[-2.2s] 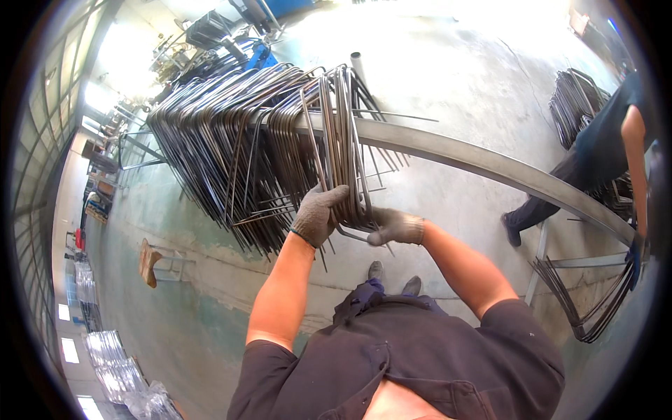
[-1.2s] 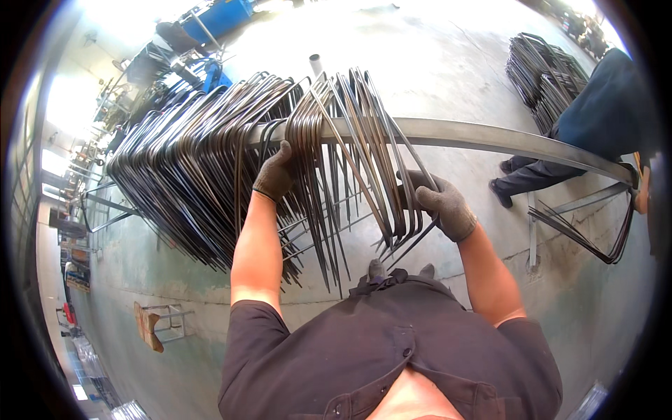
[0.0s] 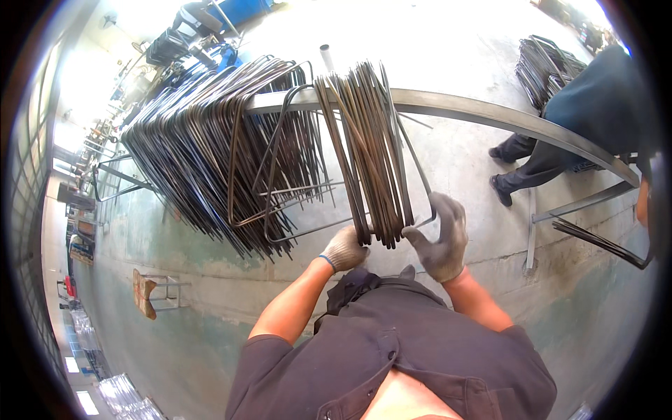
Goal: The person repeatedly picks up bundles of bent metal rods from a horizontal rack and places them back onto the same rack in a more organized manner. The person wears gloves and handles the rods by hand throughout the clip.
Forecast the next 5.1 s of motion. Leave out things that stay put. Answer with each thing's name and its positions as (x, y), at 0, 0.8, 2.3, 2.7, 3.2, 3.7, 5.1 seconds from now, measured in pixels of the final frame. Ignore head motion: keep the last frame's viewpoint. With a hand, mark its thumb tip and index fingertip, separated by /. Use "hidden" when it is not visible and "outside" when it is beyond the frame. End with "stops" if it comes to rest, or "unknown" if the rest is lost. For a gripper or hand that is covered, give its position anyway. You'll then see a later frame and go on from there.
bundle of bent metal rods: (393, 163) (377, 158) (411, 179) (411, 179) (413, 175) (472, 182) (501, 183)
bundle of bent metal rods: (376, 163) (373, 177) (373, 177) (373, 177) (373, 177) (373, 177) (372, 167)
small bundle of dark bent rods: (275, 163) (282, 141) (333, 172) (317, 179) (312, 172) (315, 172) (309, 168)
left hand: (368, 250)/(373, 235) (290, 172)/(287, 169) (365, 211)/(367, 210) (335, 209)/(343, 217) (322, 210)/(323, 217) (320, 211)/(323, 215) (322, 215)/(322, 215)
right hand: (408, 229)/(435, 196) (387, 226)/(392, 215) (357, 265)/(357, 259) (421, 196)/(450, 181) (403, 185)/(406, 180) (461, 188)/(462, 188) (363, 165)/(368, 160)

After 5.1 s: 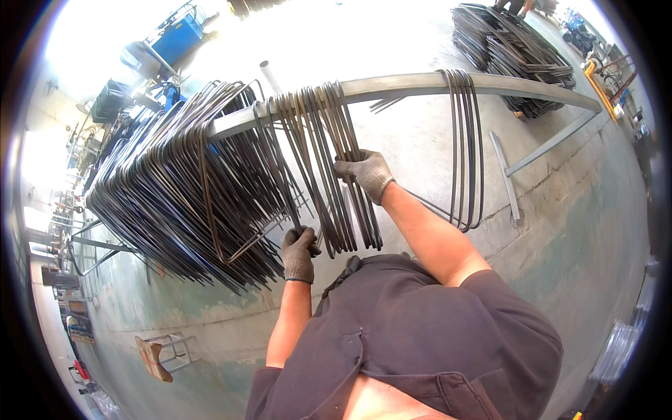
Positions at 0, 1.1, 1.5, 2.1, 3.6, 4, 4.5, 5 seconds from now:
bundle of bent metal rods: (466, 147) (466, 147) (463, 168) (542, 141) (532, 130) stops
bundle of bent metal rods: (350, 163) (484, 121) (492, 159) (538, 141) (522, 134) stops
bundle of bent metal rods: (320, 173) (320, 173) (320, 173) (320, 173) (372, 157) (452, 145) stops
small bundle of dark bent rods: (284, 184) (289, 187) (291, 184) (283, 182) (298, 174) (283, 178) (332, 169) (324, 167)
left hand: (309, 229)/(308, 229) (313, 226)/(314, 225) (311, 227)/(312, 226) (312, 230)/(310, 230) (328, 199)/(323, 193) (304, 205)/(303, 201) (358, 194)/(356, 192) (338, 191)/(338, 194)
right hand: (336, 166)/(338, 161) (433, 130)/(448, 110) (442, 88)/(440, 70) (507, 86)/(508, 71) (369, 154)/(370, 148) (438, 143)/(439, 137) stops

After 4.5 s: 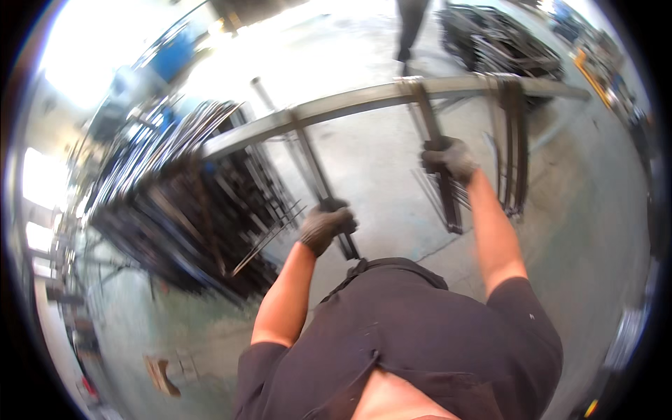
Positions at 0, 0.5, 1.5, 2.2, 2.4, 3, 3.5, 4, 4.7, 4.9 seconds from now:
bundle of bent metal rods: (438, 152) (433, 149) (438, 154) (430, 151) (434, 153) (432, 152) (430, 153) (427, 155) (427, 154) (431, 138)
small bundle of dark bent rods: (320, 184) (313, 182) (302, 184) (302, 184) (302, 184) (302, 184) (302, 184) (302, 184) (358, 166) (362, 163)
single bent metal rod: hidden (204, 217) (250, 172) (194, 147) (163, 154) (163, 187) (255, 180) (255, 163) (343, 162) (349, 162)
left hand: (347, 207)/(345, 205) (328, 205)/(329, 207) (277, 216)/(276, 213) (207, 139)/(217, 149) (138, 113)/(150, 121) (91, 140)/(95, 151) (294, 243)/(293, 247) (285, 206)/(285, 197) (389, 225)/(391, 223) (396, 214)/(396, 211)
right hand: (424, 153)/(424, 147) (424, 152)/(421, 147) (429, 155)/(430, 151) (423, 152)/(422, 150) (427, 155)/(425, 152) (426, 155)/(427, 152) (422, 155)/(421, 152) (419, 154)/(418, 151) (413, 158)/(416, 153) (395, 145)/(431, 117)

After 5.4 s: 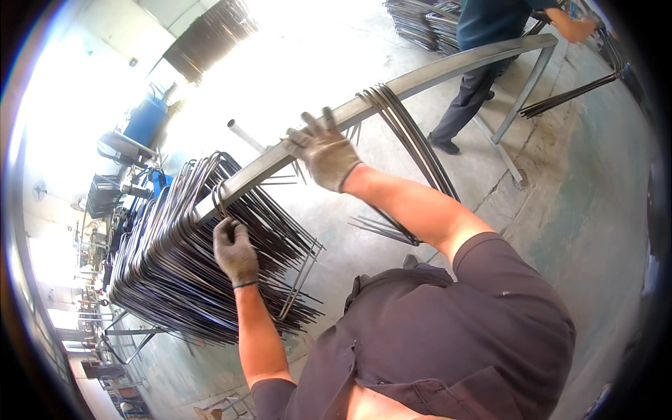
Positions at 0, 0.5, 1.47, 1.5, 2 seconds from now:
bundle of bent metal rods: (414, 142) (473, 129) (556, 91) (557, 87) (536, 67)
small bundle of dark bent rods: (341, 173) (448, 133) (548, 95) (550, 92) (532, 72)
single bent metal rod: (334, 176) (447, 132) (508, 90) (510, 89) (530, 75)
pair of brown bent rods: (233, 247) (232, 241) (227, 263) (228, 265) (287, 225)
left hand: (240, 224)/(234, 220) (232, 229)/(227, 227) (237, 244)/(224, 238) (239, 241)/(225, 236) (285, 210)/(274, 207)
right hand: (310, 149)/(286, 138) (417, 100)/(400, 72) (523, 50)/(523, 44) (529, 51)/(529, 47) (445, 126)/(447, 109)

